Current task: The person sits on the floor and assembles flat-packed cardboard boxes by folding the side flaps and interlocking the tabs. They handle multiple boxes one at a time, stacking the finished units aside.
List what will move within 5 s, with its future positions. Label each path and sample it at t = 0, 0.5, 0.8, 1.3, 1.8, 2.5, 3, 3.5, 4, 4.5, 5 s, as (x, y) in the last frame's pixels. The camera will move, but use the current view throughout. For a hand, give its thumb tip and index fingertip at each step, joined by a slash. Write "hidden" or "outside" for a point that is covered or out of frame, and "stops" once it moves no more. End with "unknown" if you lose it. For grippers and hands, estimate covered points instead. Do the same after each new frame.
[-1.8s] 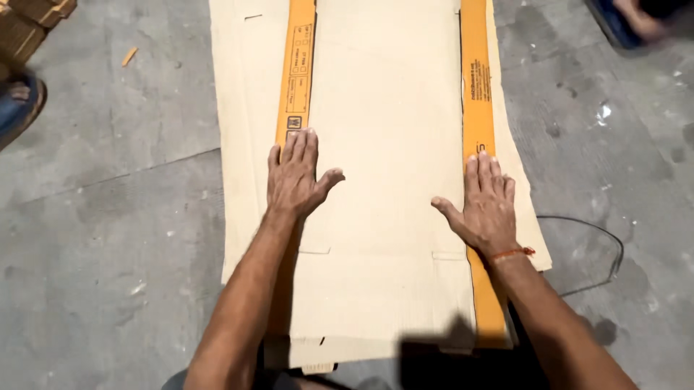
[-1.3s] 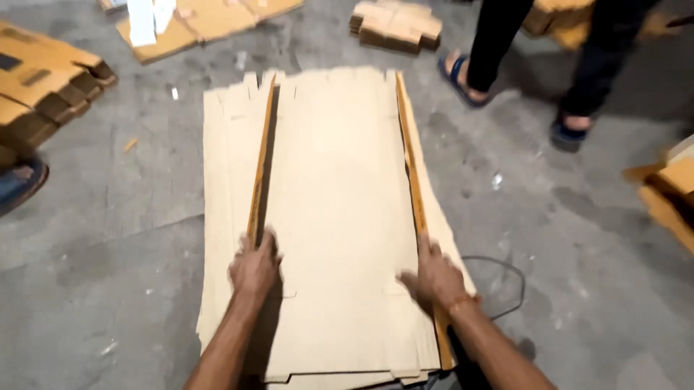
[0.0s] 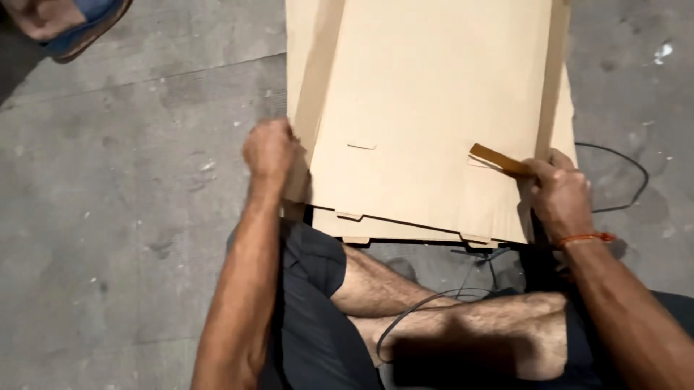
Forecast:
orange and tan cardboard box: (428, 92) (424, 93) (425, 95) (435, 99) (436, 95) (437, 89) (430, 76) (430, 84) (425, 76) (435, 76) (427, 73)
left hand: (303, 143)/(296, 133) (280, 142)/(289, 132) (280, 127)/(284, 129) (337, 138)/(335, 133) (349, 137)/(352, 132) (378, 201)/(346, 166) (374, 141)/(353, 127) (383, 133)/(366, 121) (380, 135)/(360, 126) (395, 120)/(371, 108) (422, 148)/(420, 137)
right hand: (530, 176)/(524, 165) (534, 178)/(525, 162) (529, 181)/(521, 161) (535, 175)/(527, 164) (486, 213)/(516, 181) (511, 194)/(535, 182) (521, 154)/(536, 149) (515, 149)/(522, 111) (483, 168)/(500, 136) (488, 165)/(493, 145) (473, 161)/(486, 125)

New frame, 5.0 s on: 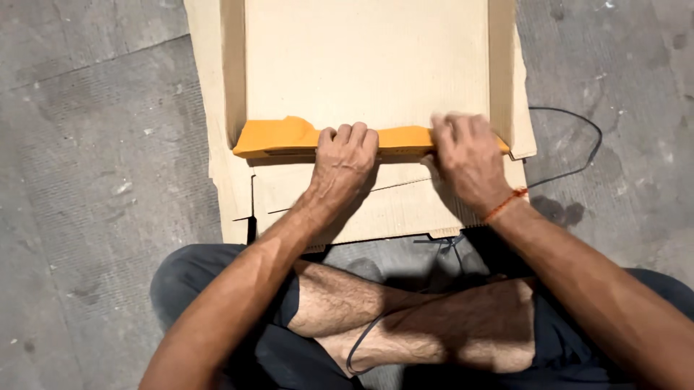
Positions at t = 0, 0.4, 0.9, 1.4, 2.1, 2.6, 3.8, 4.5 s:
orange and tan cardboard box: (368, 67) (371, 59) (366, 49) (366, 17) outside (383, 9) outside outside
left hand: (371, 155)/(367, 143) (367, 153)/(369, 149) (389, 141)/(390, 142) (402, 156)/(401, 152) (296, 154)/(293, 135) (287, 163)/(287, 163) (289, 170)/(285, 161) (320, 168)/(314, 151)
right hand: (425, 162)/(436, 123) (427, 155)/(438, 148) (422, 155)/(429, 146) (429, 165)/(429, 156) (430, 166)/(428, 155) (433, 179)/(431, 165) (438, 175)/(437, 164) (415, 169)/(420, 160)

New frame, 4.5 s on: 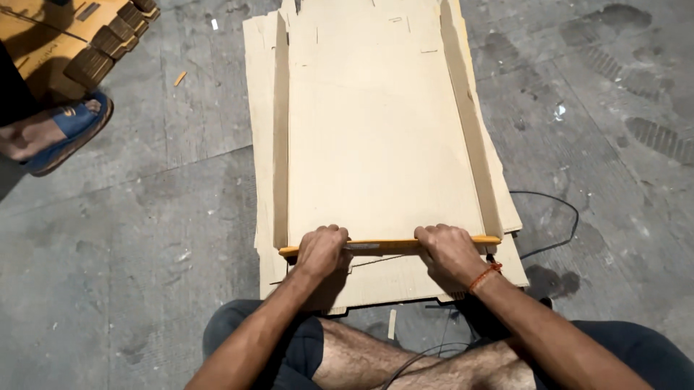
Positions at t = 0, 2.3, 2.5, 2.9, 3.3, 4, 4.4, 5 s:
orange and tan cardboard box: (374, 119) (341, 32) (364, 100) (381, 139) (378, 141) (376, 157) (376, 159) (382, 166)
right hand: (423, 250)/(426, 243) (526, 58)/(524, 61) (527, 133)/(535, 141) (480, 203)/(500, 189) (503, 216)/(494, 203) (509, 214)/(499, 205) (520, 206)/(502, 207) (488, 201)/(490, 204)

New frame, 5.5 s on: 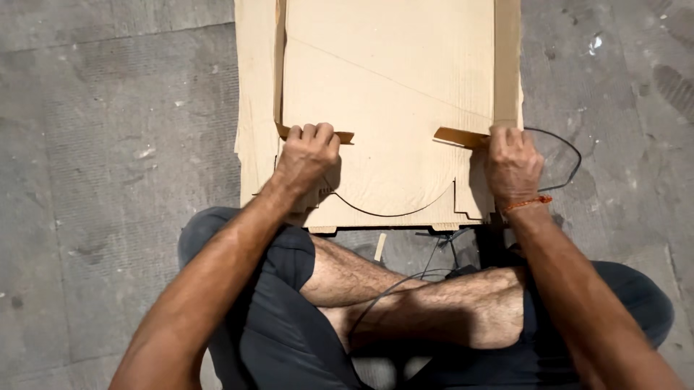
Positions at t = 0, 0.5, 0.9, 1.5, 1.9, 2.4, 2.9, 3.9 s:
left hand: (325, 139)/(322, 137) (342, 210)/(327, 142) (347, 195)/(317, 152) (353, 135)/(313, 151) (354, 126)/(315, 143) (353, 131)/(317, 146) (365, 146)/(326, 146) (457, 133)/(460, 129)
right hand: (497, 135)/(499, 134) (490, 179)/(483, 157) (477, 217)/(480, 163) (496, 122)/(512, 142) (479, 120)/(505, 128) (467, 167)/(479, 129) (473, 157)/(471, 123) (491, 153)/(494, 145)

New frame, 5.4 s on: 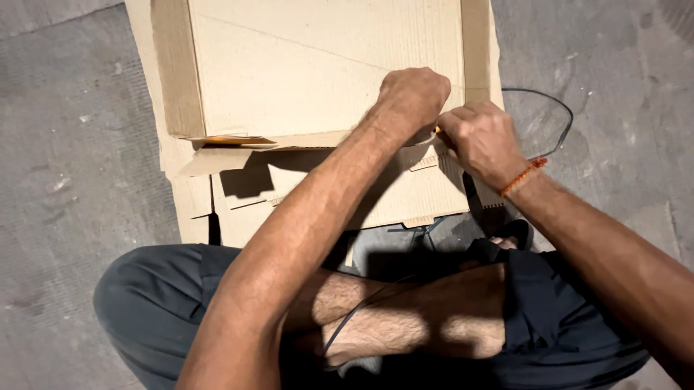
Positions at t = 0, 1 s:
left hand: (428, 110)/(427, 107) (418, 143)/(413, 130)

